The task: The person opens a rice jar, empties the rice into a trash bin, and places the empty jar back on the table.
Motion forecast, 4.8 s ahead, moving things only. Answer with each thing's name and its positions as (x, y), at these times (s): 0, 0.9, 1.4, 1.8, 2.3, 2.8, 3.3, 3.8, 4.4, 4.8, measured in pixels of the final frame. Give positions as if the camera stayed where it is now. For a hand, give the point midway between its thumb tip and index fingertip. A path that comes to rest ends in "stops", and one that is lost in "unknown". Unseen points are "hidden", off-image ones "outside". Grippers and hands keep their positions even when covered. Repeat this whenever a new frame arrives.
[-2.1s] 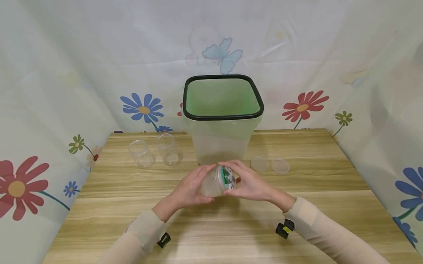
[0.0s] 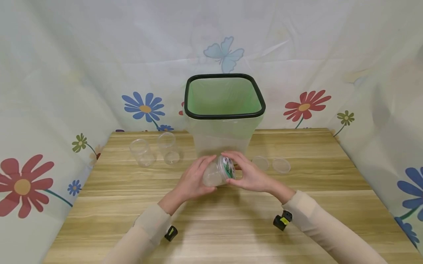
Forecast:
right hand: (228, 166) (228, 161) (229, 158) (227, 160) (227, 163) (228, 163) (229, 161) (228, 164) (229, 164) (230, 158)

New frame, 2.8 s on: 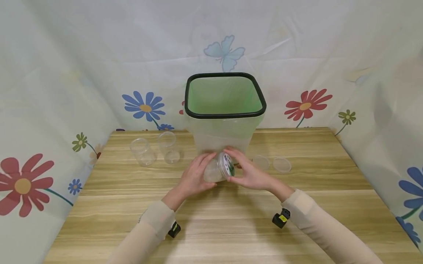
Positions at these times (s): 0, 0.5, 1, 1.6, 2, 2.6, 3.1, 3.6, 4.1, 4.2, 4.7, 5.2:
jar lid with green and white label: (227, 165) (228, 165) (229, 167) (229, 166) (230, 164) (230, 165) (230, 167) (231, 164) (232, 165) (231, 166) (233, 166) (241, 169)
right hand: (229, 163) (229, 160) (229, 164) (229, 164) (231, 157) (228, 164) (228, 166) (230, 159) (230, 164) (230, 164) (232, 164) (239, 167)

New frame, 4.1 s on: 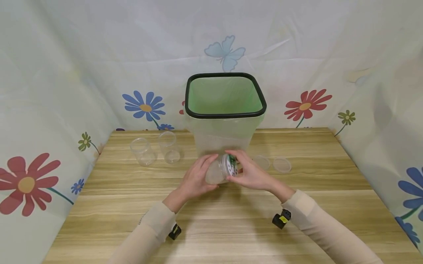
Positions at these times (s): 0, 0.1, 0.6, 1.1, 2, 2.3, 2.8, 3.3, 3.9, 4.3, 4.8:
clear plastic rice jar: (217, 170) (217, 170) (215, 170) (211, 171) (208, 172) (208, 173) (207, 173) (207, 173) (206, 173) (203, 172) (195, 170)
jar lid with green and white label: (231, 165) (231, 166) (233, 166) (241, 169) (259, 177) (265, 180) (271, 180) stops
left hand: (221, 170) (220, 170) (218, 170) (212, 170) stops
right hand: (229, 164) (229, 164) (231, 164) (239, 167) (257, 175) (262, 176) (269, 178) (269, 178) (268, 179) (269, 175) (270, 166)

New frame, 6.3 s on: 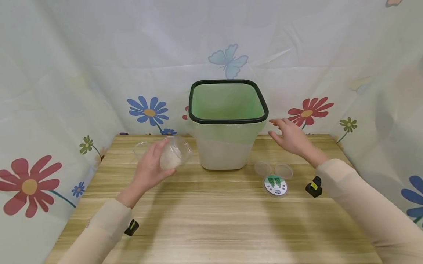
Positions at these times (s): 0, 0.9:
clear plastic rice jar: (174, 154) (170, 141)
left hand: (177, 155) (173, 141)
right hand: (271, 127) (273, 102)

